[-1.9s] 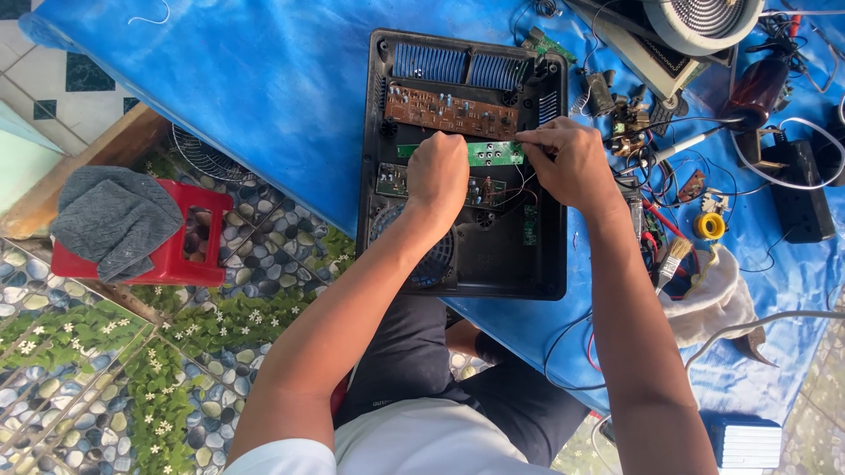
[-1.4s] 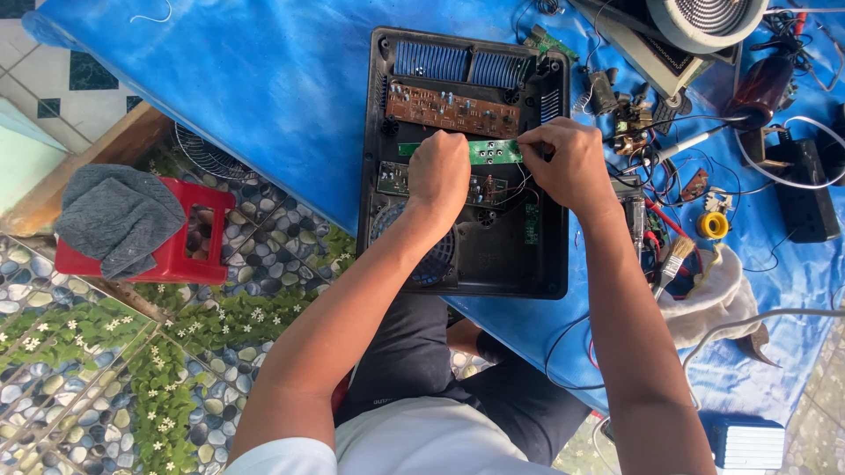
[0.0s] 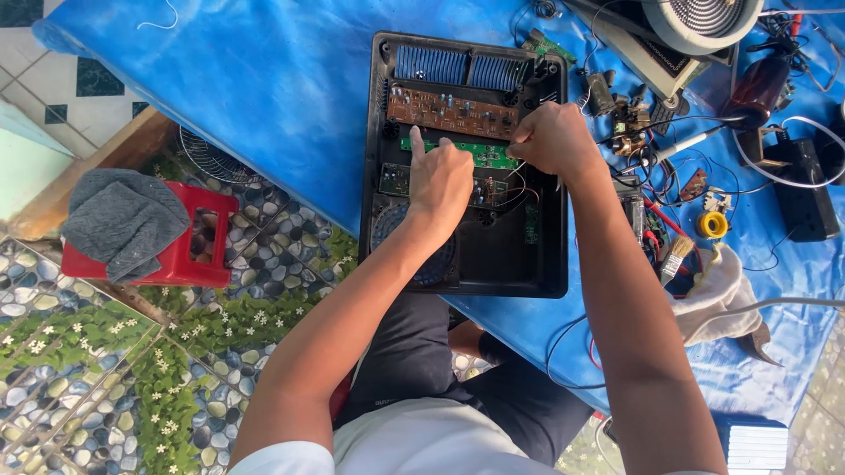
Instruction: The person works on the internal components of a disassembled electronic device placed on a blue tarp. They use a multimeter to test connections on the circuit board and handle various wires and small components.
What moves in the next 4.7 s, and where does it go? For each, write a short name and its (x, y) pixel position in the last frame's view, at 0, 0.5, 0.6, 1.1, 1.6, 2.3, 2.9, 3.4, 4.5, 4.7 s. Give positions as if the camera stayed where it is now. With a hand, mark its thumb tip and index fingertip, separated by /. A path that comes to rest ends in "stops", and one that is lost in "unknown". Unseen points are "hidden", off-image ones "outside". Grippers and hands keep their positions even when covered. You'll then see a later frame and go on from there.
narrow green circuit board: (474, 154) (482, 154) (482, 155) (488, 155) (492, 155) (475, 155) stops
left hand: (456, 166)/(455, 180) (460, 165)/(460, 180) (460, 166)/(460, 182) (476, 161)/(476, 152) (496, 172)/(492, 157) (486, 155)/(487, 171) (467, 138)/(470, 150) (469, 136)/(472, 123) (460, 150)/(462, 129) (459, 151)/(463, 129)
right hand: (509, 149)/(511, 141) (526, 161)/(519, 154) (524, 157)/(519, 148) (528, 166)/(518, 156) (526, 160)/(518, 149) (519, 149)/(513, 146) (526, 141)/(524, 135) (530, 130)/(528, 126) (528, 141)/(531, 143) (528, 142)/(531, 143)

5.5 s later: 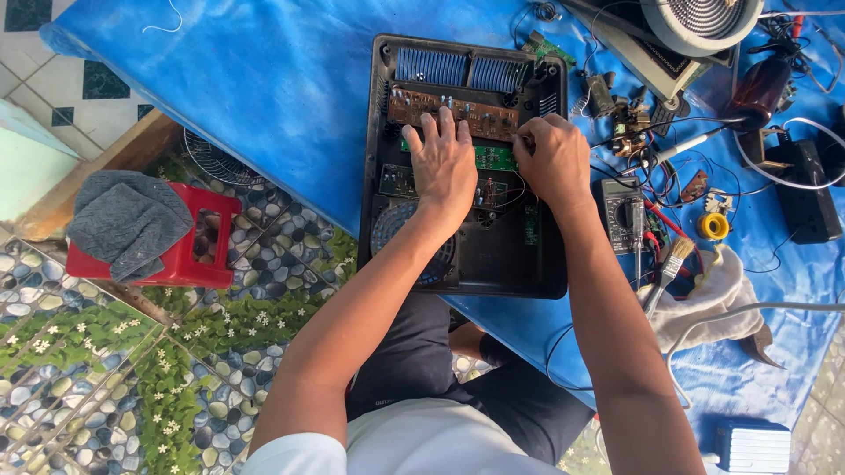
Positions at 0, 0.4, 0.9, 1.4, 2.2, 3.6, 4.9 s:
left hand: (457, 153)/(461, 131) (457, 153)/(461, 131) (456, 151)/(461, 131) (455, 153)/(461, 133) (456, 154)/(458, 132) (456, 147)/(464, 122) (415, 163)/(428, 126)
right hand: (518, 139)/(522, 137) (516, 139)/(521, 136) (515, 140)/(517, 133) (516, 139)/(511, 131) (515, 137)/(515, 136) (541, 143)/(531, 126) (557, 154)/(548, 117)

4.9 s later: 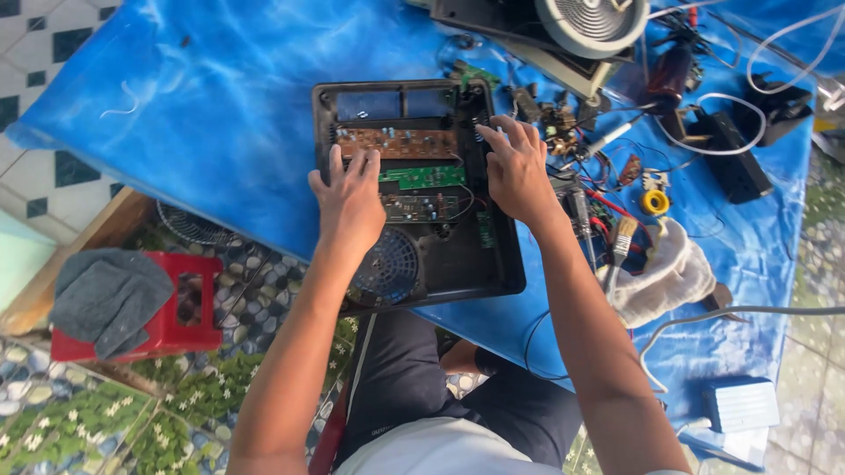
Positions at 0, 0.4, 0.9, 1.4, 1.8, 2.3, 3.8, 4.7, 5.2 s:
short thin white wire: hidden hidden hidden hidden hidden hidden (512, 91) (470, 286) (452, 323)
left hand: (366, 191)/(372, 156) (321, 244)/(324, 218) (274, 264)/(283, 252) (333, 246)/(328, 229) (321, 253)/(314, 236) (438, 312)/(439, 316) (418, 352)/(425, 356) (457, 298)/(476, 309) (434, 308)/(438, 336)
right hand: (496, 162)/(479, 131) (608, 196)/(611, 173) (623, 214)/(621, 204) (647, 220)/(645, 213) (653, 220)/(656, 211) (564, 221)/(570, 206) (508, 106)/(508, 107) (478, 297)/(481, 290) (463, 345)/(464, 316)

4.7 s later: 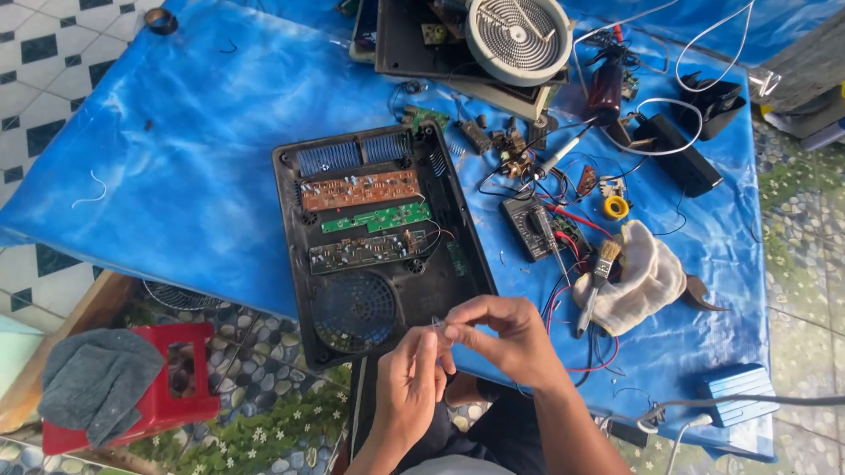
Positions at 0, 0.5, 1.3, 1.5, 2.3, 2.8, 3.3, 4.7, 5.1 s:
short thin white wire: (440, 325) (430, 364) (395, 346) (407, 355) (454, 391) (462, 388) (468, 392) (456, 400) (453, 398)
left hand: (429, 339)/(452, 346) (412, 351)/(421, 378) (383, 343)/(383, 361) (402, 356)/(396, 374) (452, 398)/(436, 409) (458, 394)/(439, 409) (462, 403)/(443, 415) (450, 405)/(431, 417) (438, 409)/(430, 421)
right hand: (448, 334)/(450, 327) (441, 385)/(438, 356) (468, 378)/(469, 383) (475, 369)/(471, 355) (463, 405)/(453, 392) (467, 390)/(462, 384) (475, 385)/(478, 390) (462, 400)/(457, 390) (482, 380)/(482, 378)

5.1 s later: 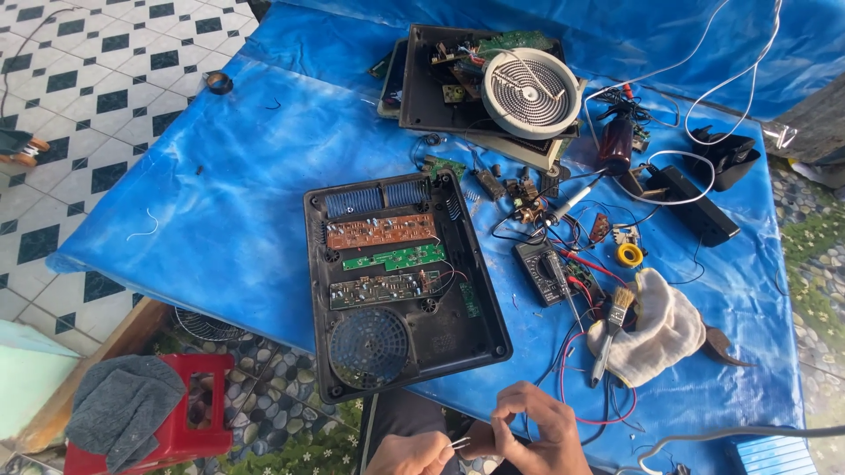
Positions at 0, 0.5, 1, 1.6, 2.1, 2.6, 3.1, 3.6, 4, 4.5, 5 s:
short thin white wire: (461, 442) (460, 435) (444, 430) (461, 442) (457, 440) (467, 416) (509, 377) (442, 427) (440, 421) (419, 407) (407, 399)
left hand: (445, 452)/(436, 465) (450, 443)/(435, 457) (432, 431)/(427, 448) (460, 450)/(434, 469) (454, 457)/(434, 470) (435, 439)/(423, 461) (391, 423)/(399, 449) (434, 445)/(428, 471) (422, 439)/(420, 467) (412, 421)/(419, 452) (399, 413)/(420, 436)
right hand: (487, 422)/(487, 421) (455, 446)/(457, 444) (474, 425)/(469, 401) (466, 447)/(460, 435) (466, 434)/(466, 429) (497, 401)/(497, 400) (517, 380)/(516, 379) (453, 427)/(454, 424) (461, 418)/(462, 417) (431, 452)/(425, 436) (426, 452)/(422, 447)

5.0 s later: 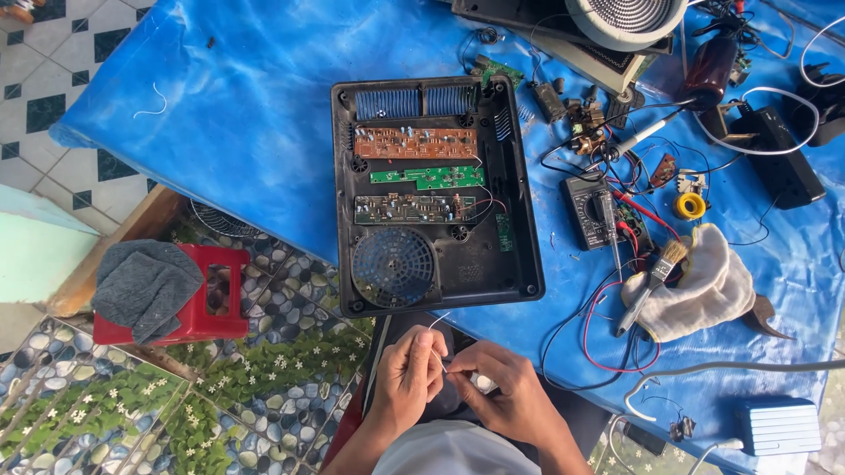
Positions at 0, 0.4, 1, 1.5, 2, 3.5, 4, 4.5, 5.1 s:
short thin white wire: (434, 323) (409, 304) (467, 352) (492, 350) (488, 355) (478, 177) (411, 147) (379, 163) (373, 164)
left hand: (425, 336)/(442, 359) (401, 326)/(423, 342) (464, 363)/(460, 381) (476, 363)/(454, 385) (474, 369)/(451, 386) (343, 288)/(334, 267) (327, 175)/(330, 159) (330, 189)/(334, 186) (335, 210)/(338, 193)
right hand: (451, 377)/(447, 372) (448, 382)/(448, 384) (473, 361)/(468, 356) (520, 339)/(512, 338) (544, 318)/(537, 317) (466, 165)/(462, 155) (426, 128)/(417, 126) (389, 149)/(380, 145) (387, 153)/(379, 148)

